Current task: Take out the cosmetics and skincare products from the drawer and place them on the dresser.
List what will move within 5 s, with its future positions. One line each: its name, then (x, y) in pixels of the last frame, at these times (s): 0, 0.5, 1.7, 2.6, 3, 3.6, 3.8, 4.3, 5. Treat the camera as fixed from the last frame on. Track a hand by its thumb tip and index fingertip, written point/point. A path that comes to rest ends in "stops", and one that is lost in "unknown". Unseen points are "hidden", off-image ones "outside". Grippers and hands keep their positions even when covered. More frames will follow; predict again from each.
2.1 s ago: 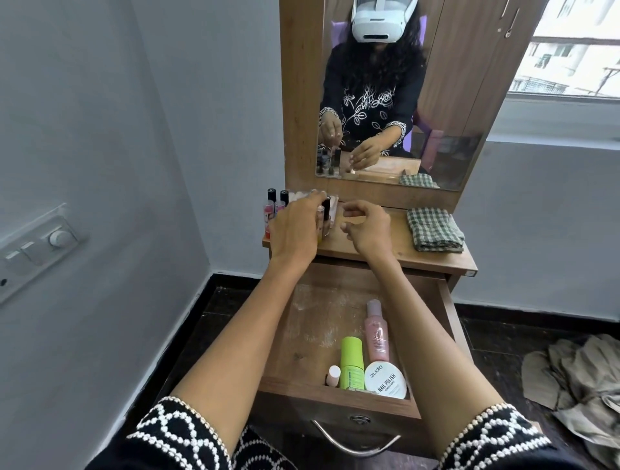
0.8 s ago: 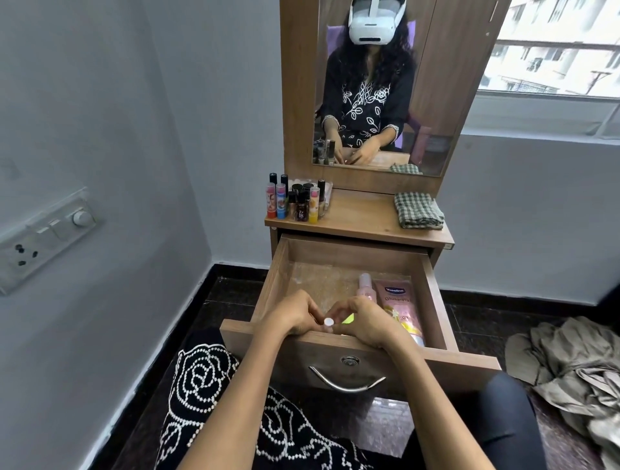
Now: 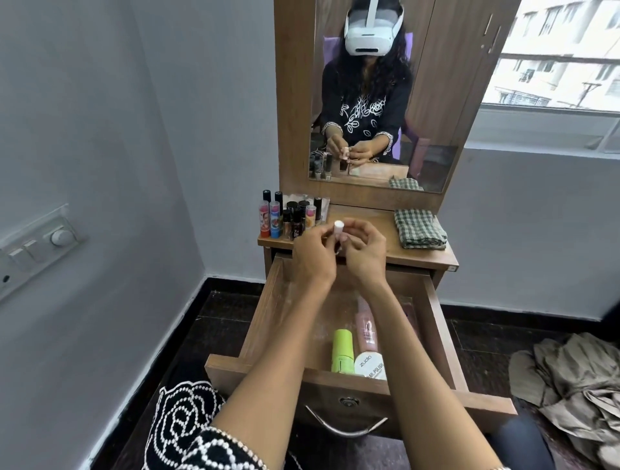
dark nail polish bottle with white cap: (338, 235) (327, 224) (315, 226) stops
lime green bottle: (342, 352) (342, 352) (342, 352) (342, 352) (347, 348) (346, 348) (346, 345) (335, 297) (352, 195)
round white jar: (369, 366) (369, 366) (369, 366) (369, 366) (368, 363) (365, 363) (365, 360) (375, 314) (371, 212)
left hand: (336, 232)/(334, 220) (322, 231)/(324, 217) (304, 237)/(289, 226) (353, 326)/(337, 310) (363, 354)/(329, 332) (361, 363)/(331, 344) (360, 361)/(329, 341) (352, 303)/(325, 309) (352, 209)/(341, 212)
right hand: (339, 236)/(341, 223) (327, 232)/(329, 211) (320, 243)/(327, 228) (362, 360)/(369, 329) (370, 348)/(378, 330) (373, 340)/(379, 316) (374, 347)/(381, 331) (355, 312)/(379, 302) (361, 214)/(372, 211)

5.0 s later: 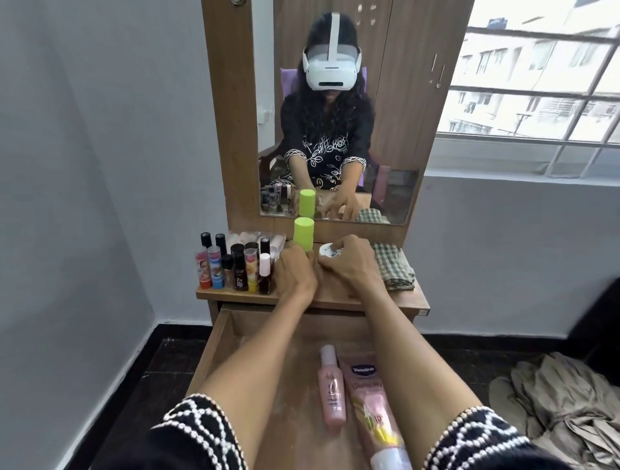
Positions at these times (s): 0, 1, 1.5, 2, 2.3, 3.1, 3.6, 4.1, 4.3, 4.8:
small pink bottle: (331, 387) (331, 387) (330, 365) (331, 368) (334, 371) (319, 386) (303, 256) (309, 236) (309, 237) (277, 240)
pink Vaseline lotion tube: (373, 409) (373, 409) (364, 400) (371, 400) (368, 402) (361, 382) (383, 227) (351, 212) (342, 219) (338, 221)
left hand: (308, 249)/(297, 252) (316, 253)/(318, 259) (330, 377)/(324, 375) (340, 391)/(326, 379) (345, 400)/(324, 380) (351, 411)/(305, 393) (325, 287)/(301, 272) (325, 251)/(307, 254) (320, 245)/(308, 256) (314, 252)/(306, 256)
right hand: (318, 254)/(332, 249) (337, 259)/(334, 242) (346, 399)/(352, 386) (361, 416)/(371, 383) (357, 417)/(373, 381) (332, 416)/(381, 384) (337, 264)/(388, 236) (320, 236)/(360, 216) (316, 246)/(353, 222) (316, 251)/(350, 225)

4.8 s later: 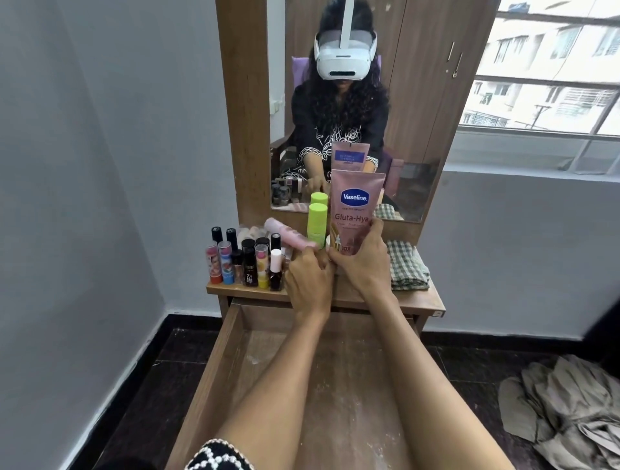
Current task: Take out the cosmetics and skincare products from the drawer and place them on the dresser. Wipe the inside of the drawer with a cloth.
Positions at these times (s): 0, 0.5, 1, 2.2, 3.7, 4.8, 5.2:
green checkered cloth: (406, 266) (406, 266) (406, 266) (405, 263) (272, 367) (256, 361) (258, 370)
left hand: (326, 249)/(318, 253) (324, 253)/(317, 257) (355, 268)/(344, 266) (408, 291)/(392, 256) (262, 392)/(271, 397) (213, 368)/(224, 353) (211, 363)/(220, 345)
right hand: (328, 248)/(363, 221) (327, 250)/(361, 224) (370, 252)/(405, 228) (404, 270)/(421, 280) (280, 359)/(277, 349) (263, 340)/(265, 336) (243, 362)/(249, 332)

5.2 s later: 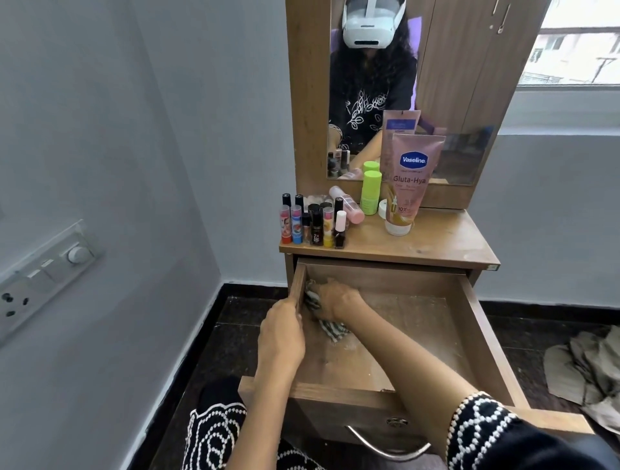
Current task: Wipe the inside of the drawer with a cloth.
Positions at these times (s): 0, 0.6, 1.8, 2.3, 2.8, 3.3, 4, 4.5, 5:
green checkered cloth: (325, 316) (329, 315) (334, 321) (337, 329) (337, 321) (331, 319) (336, 324) (338, 323) (333, 322)
right hand: (312, 311)/(312, 287) (314, 299)/(320, 290) (320, 298)/(319, 293) (324, 309)/(326, 304) (319, 304)/(310, 288) (323, 295)/(320, 289) (320, 301)/(317, 294) (320, 302)/(318, 291) (323, 299)/(321, 290)

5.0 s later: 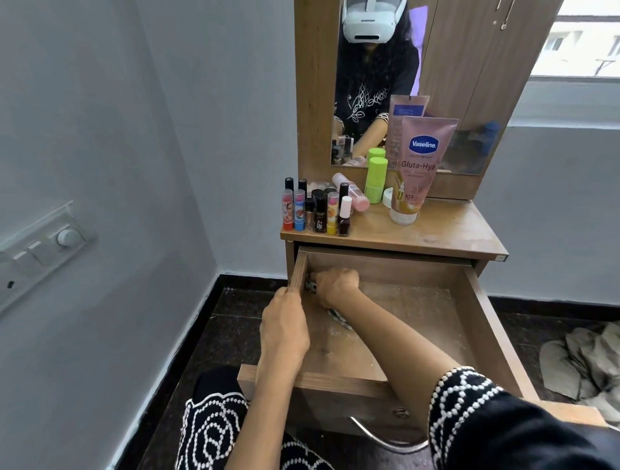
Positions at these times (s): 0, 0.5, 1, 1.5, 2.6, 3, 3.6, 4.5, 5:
green checkered cloth: (334, 313) (339, 319) (346, 330) (337, 319) (334, 327) (342, 324) (337, 343) (336, 342) (339, 352)
right hand: (325, 289)/(322, 280) (325, 294)/(320, 286) (308, 302)/(311, 295) (312, 291)/(316, 283) (313, 309)/(319, 305) (310, 313)/(306, 306) (306, 333)/(303, 327) (310, 339)/(301, 335) (306, 347)/(299, 342)

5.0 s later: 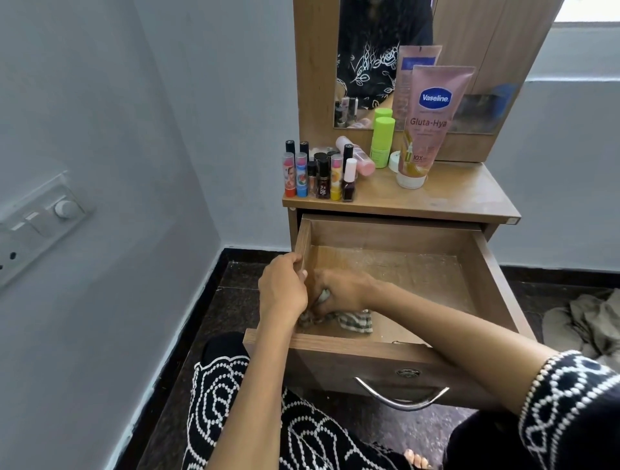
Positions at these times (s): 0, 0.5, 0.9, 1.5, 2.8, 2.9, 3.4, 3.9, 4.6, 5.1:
green checkered cloth: (344, 318) (324, 324) (319, 261) (319, 251) (348, 282) (357, 286) (345, 281) (378, 288) (370, 288) (362, 293)
right hand: (311, 313)/(304, 309) (310, 330)/(304, 329) (320, 257)/(321, 257) (319, 254)/(317, 250) (317, 262)/(312, 245) (322, 270)/(311, 254) (314, 254)/(312, 240) (352, 266)/(352, 248) (344, 264)/(355, 253) (338, 268)/(341, 256)

